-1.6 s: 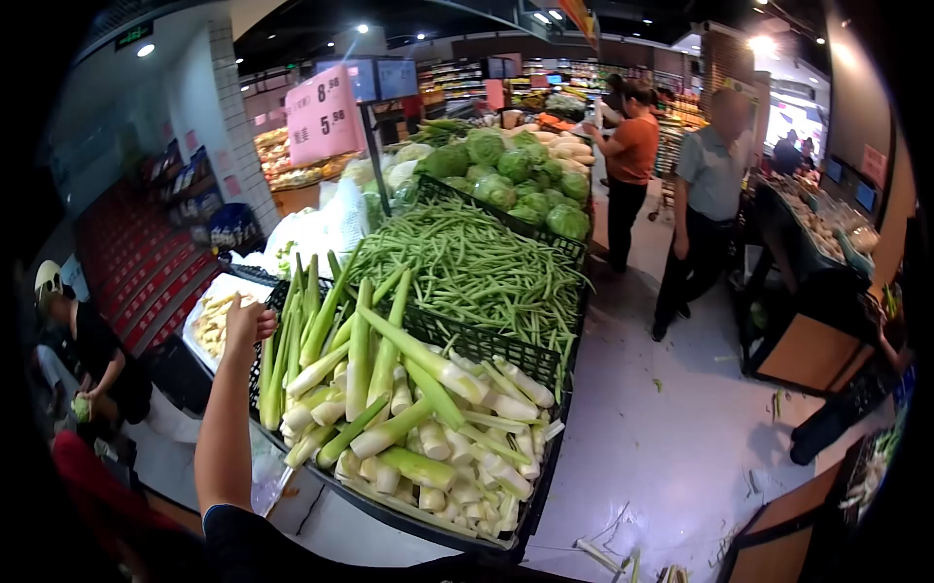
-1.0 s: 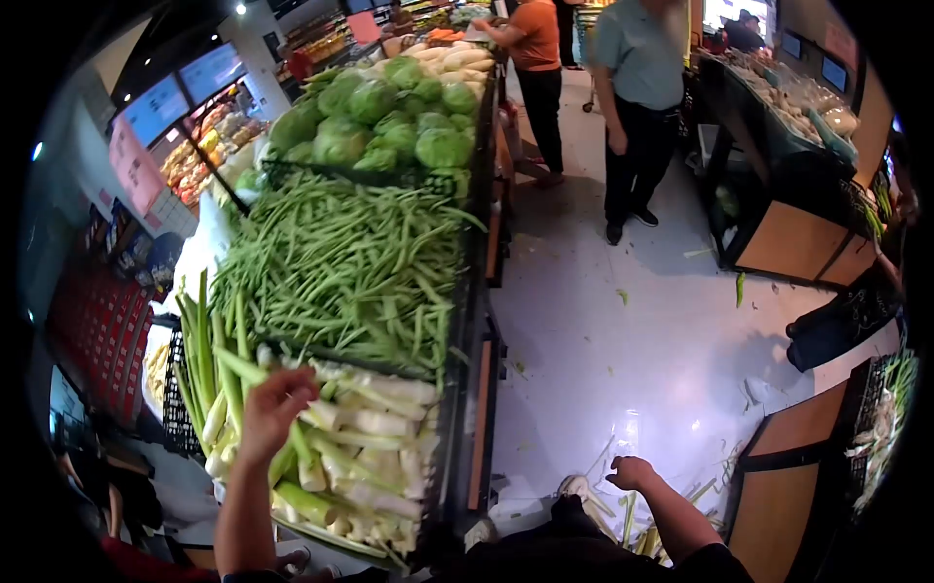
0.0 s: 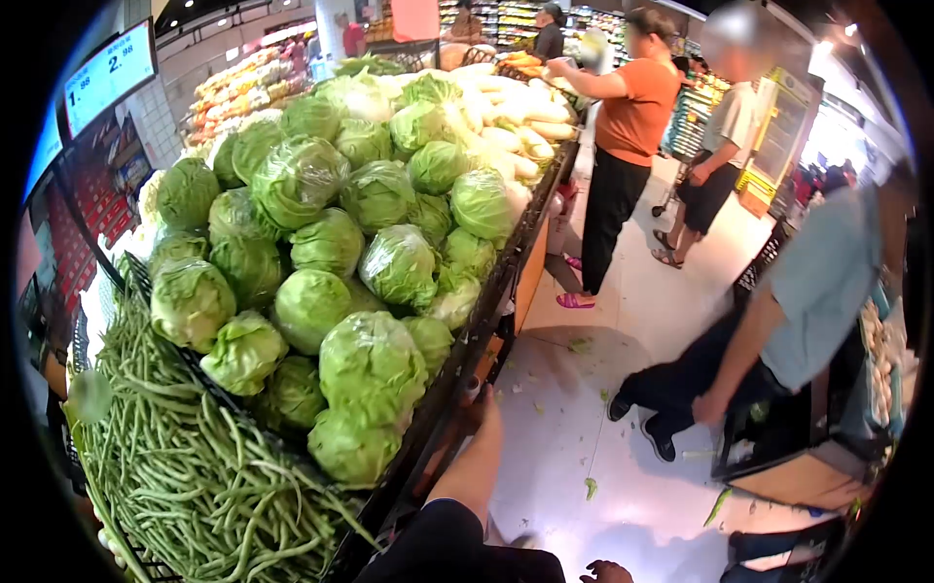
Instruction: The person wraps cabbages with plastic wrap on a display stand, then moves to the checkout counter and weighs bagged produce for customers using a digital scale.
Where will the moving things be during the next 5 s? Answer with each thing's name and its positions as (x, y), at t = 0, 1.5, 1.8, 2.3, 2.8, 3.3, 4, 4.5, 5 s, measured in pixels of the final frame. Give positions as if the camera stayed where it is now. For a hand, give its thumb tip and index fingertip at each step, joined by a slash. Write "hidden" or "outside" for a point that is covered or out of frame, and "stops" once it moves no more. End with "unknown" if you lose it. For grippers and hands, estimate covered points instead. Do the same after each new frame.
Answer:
roll of plastic wrap: hidden (364, 241) (375, 195) (398, 206) (419, 217) (437, 258) (296, 235) (386, 279) (273, 130)
round green cabbage: (187, 192) (187, 192) (187, 192) (187, 192) (192, 192) (174, 162) (254, 291) (261, 272) (376, 214)
left hand: (490, 390)/(460, 408) (343, 246)/(344, 246) (329, 183)/(325, 182) (393, 128)/(399, 130) (203, 167)/(163, 182) (197, 184)/(181, 133) (294, 303)/(275, 271) (301, 295)/(250, 232) (421, 232)/(324, 145)
right hand: (583, 578)/(590, 567) (390, 257)/(350, 204) (401, 200)/(348, 187) (443, 185)/(401, 215) (415, 207)/(402, 215) (420, 243)/(412, 256) (268, 215)/(252, 225) (355, 219)/(341, 274) (344, 53)/(267, 111)

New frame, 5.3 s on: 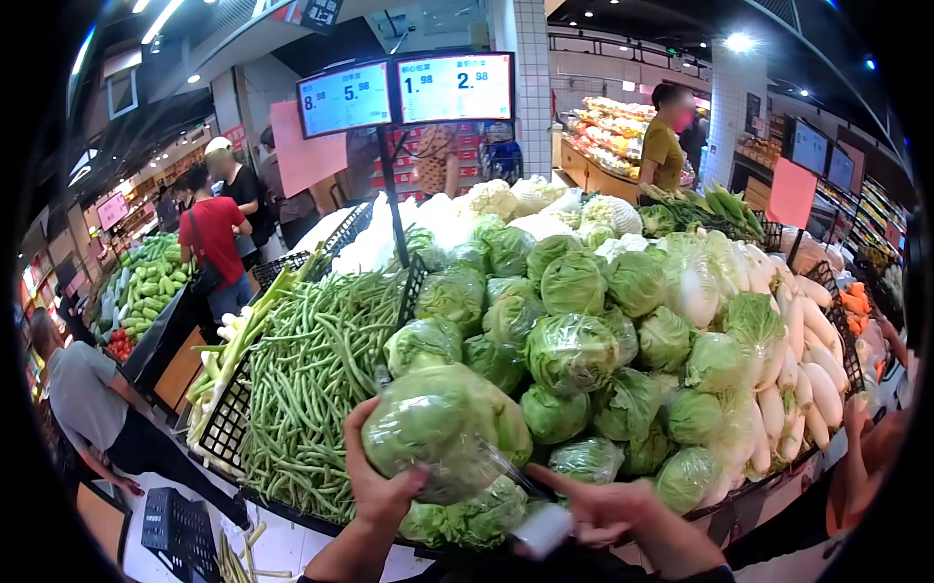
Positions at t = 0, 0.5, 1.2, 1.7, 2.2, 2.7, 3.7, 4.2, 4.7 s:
roll of plastic wrap: (541, 531) (548, 527) (627, 475) (664, 474) (600, 429) (596, 420) (586, 402) (701, 418) (696, 430)
round green cabbage: (442, 430) (458, 450) (479, 277) (498, 255) stops
round green cabbage: (574, 284) (574, 284) (574, 284) (576, 276) (562, 377) (555, 445) (545, 539) (477, 297) (468, 303)
left hand: (437, 476)/(382, 404) (444, 485)/(415, 432) (490, 307)/(471, 253) (603, 278)/(558, 245) (573, 425)/(586, 364) (544, 498)/(585, 439) (510, 526)/(559, 495) (518, 313)/(505, 266) (654, 279)/(640, 226)
right hand: (621, 491)/(533, 470) (568, 535)/(547, 447) (638, 469)/(634, 469) (684, 459)/(677, 458) (600, 380)/(602, 387) (628, 387)/(568, 402) (619, 408)/(613, 392) (727, 408)/(714, 409) (724, 417)/(706, 421)

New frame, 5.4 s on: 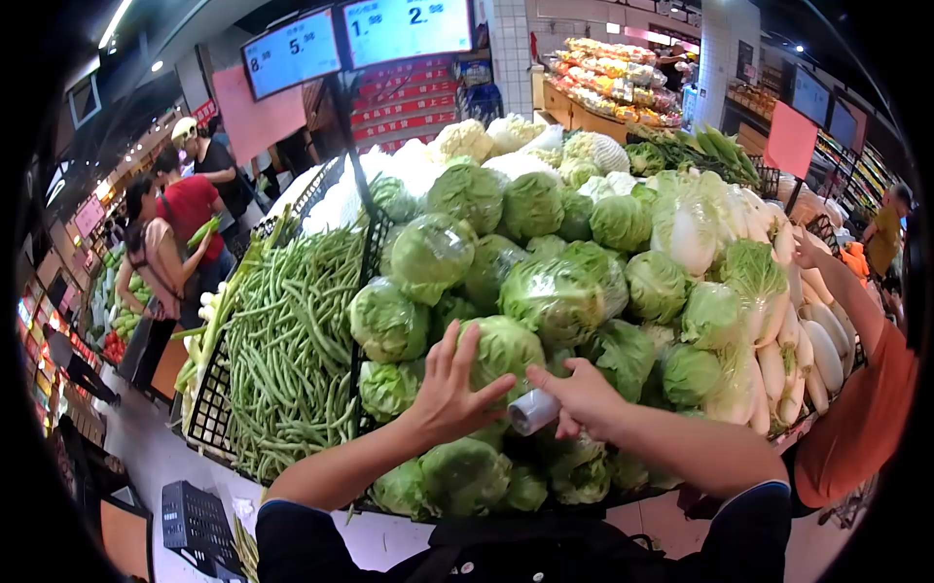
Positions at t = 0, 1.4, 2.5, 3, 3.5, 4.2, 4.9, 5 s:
roll of plastic wrap: (533, 411) hidden (651, 310) (719, 413) (709, 402) (572, 453) (531, 418) (569, 400)
round green cabbage: (499, 357) (510, 426) (517, 543) (520, 224) (545, 224) stops
round green cabbage: (620, 222) (620, 222) (620, 222) (620, 222) (636, 213) (550, 366) (541, 543) (536, 537)
left hand: (502, 410)/(518, 373) (446, 504)/(470, 420) (428, 556)/(524, 504) (547, 208)/(521, 179) (631, 234)/(645, 191) (550, 418)/(603, 421) outside outside/(558, 541)
right hand: (533, 369)/(567, 369) (610, 367)/(531, 378) (666, 351)/(641, 343) (744, 404)/(730, 403) (730, 389)/(715, 390) (612, 383)/(571, 406) (620, 377)/(539, 378) (654, 377)/(567, 346)

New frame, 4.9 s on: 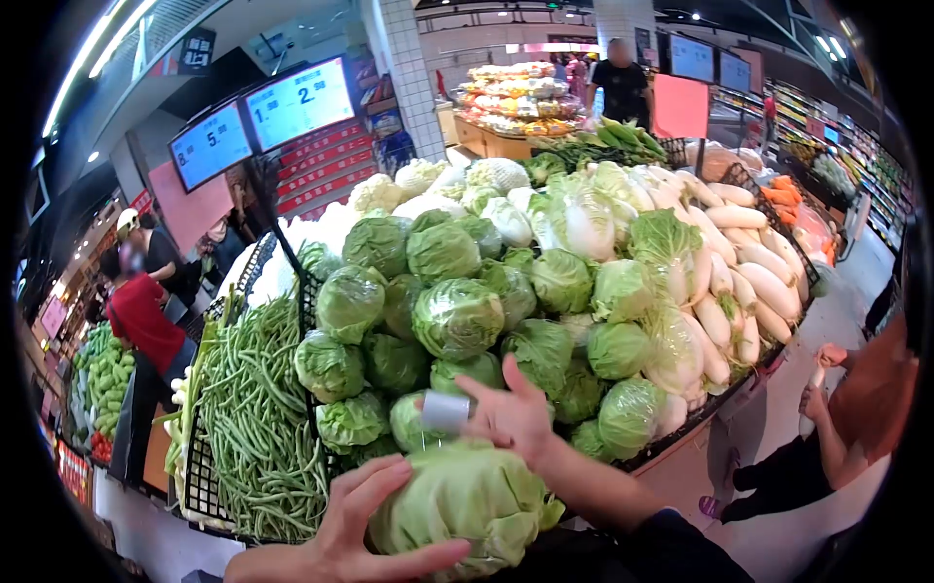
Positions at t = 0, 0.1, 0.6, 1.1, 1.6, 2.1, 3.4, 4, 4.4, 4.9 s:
roll of plastic wrap: (445, 412) (452, 383) (538, 455) (717, 291) (686, 343) (627, 334) (415, 451) (363, 489) (410, 465) (699, 287)
round green cabbage: (464, 510) (470, 512) (443, 510) (551, 370) (525, 232) stops
round green cabbage: (560, 280) (560, 280) (560, 280) (560, 280) (566, 278) (504, 272) (369, 386) (354, 450) (375, 557) (515, 526)
left hand: (448, 558)/(462, 528) (458, 555)/(457, 495) (397, 501)/(448, 452) (578, 350)/(555, 299) (572, 297)/(585, 252) (528, 310)/(493, 225) (379, 435)/(359, 400) (344, 493)/(308, 438) (345, 579)/(378, 528) (457, 527)/(516, 469)
right hand: (510, 360)/(447, 379) (514, 347)/(447, 343) (555, 485)/(516, 469) (728, 298)/(723, 294) (709, 334)/(702, 335) (639, 315)/(627, 314) (385, 391)/(408, 413) (403, 478)/(340, 410) (443, 494)/(396, 488) (704, 321)/(705, 297)

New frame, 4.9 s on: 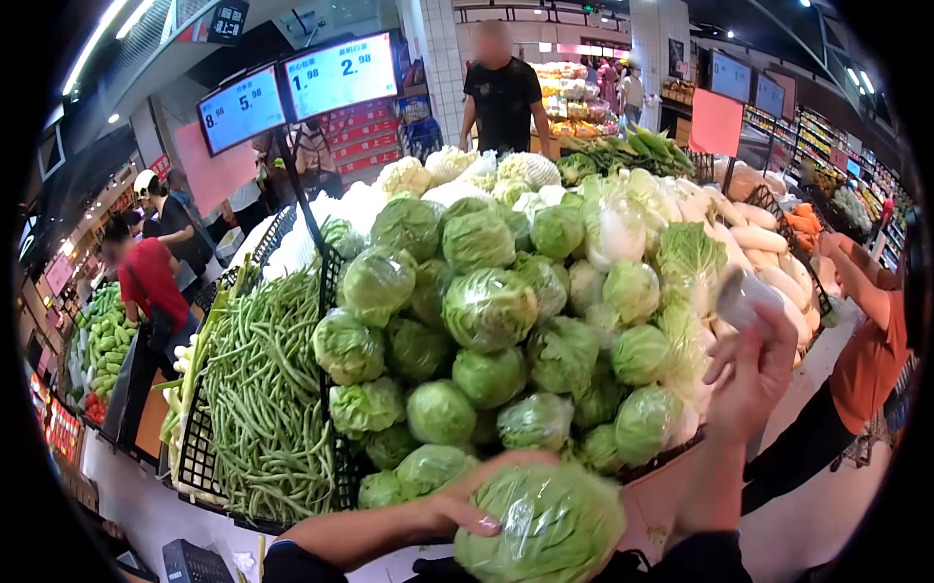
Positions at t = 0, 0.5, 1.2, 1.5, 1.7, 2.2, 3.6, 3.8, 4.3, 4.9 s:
roll of plastic wrap: (747, 299) (663, 251) (487, 186) (566, 205) (591, 213) (531, 467) outside outside hidden hidden
round green cabbage: (378, 283) (378, 283) (319, 275) (309, 241) (347, 230) (294, 295) hidden hidden hidden hidden
round green cabbage: (540, 525) (605, 294) (478, 239) (523, 225) (522, 228) (522, 228) hidden hidden hidden hidden
left hand: (493, 525)/(549, 467) (533, 283)/(529, 235) (338, 256)/(322, 246) (296, 212)/(287, 215) (356, 203)/(344, 191) (450, 486)/(455, 402) outside outside unknown
right hand: (748, 332)/(752, 309) (633, 283)/(654, 243) (483, 242)/(484, 186) (554, 225)/(565, 193) (580, 236)/(589, 202) (533, 478)/(532, 437) (456, 494)/(459, 483) (447, 570)/(443, 560) unknown

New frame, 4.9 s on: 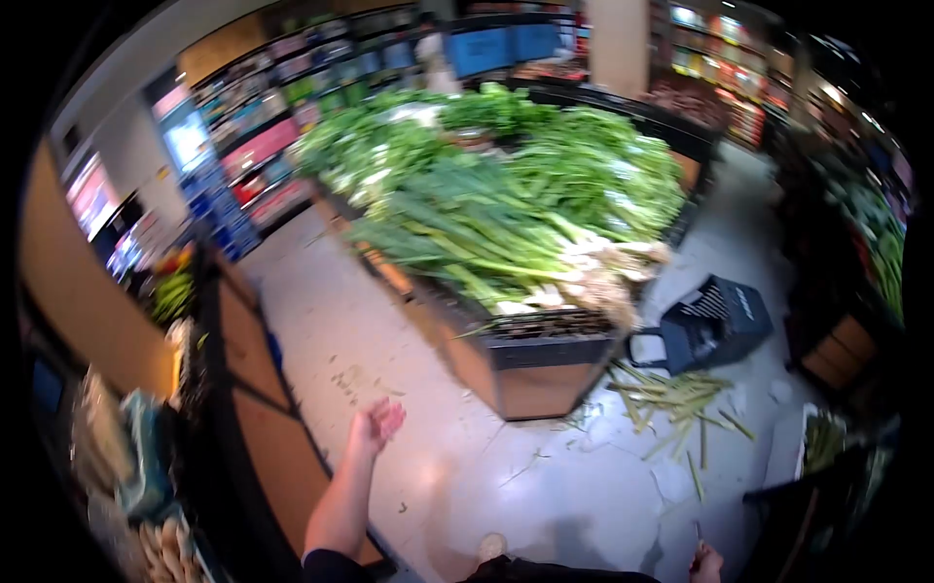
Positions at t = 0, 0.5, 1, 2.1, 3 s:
curved knife with pale handle: (699, 542) (816, 462) (875, 395) (891, 378) hidden
left hand: (376, 400)/(385, 396) (680, 421)/(681, 421) (848, 331)/(846, 336) unknown
right hand: (707, 545)/(701, 544) (811, 485)/(808, 478) (871, 398)/(871, 404) (896, 382)/(896, 385) unknown

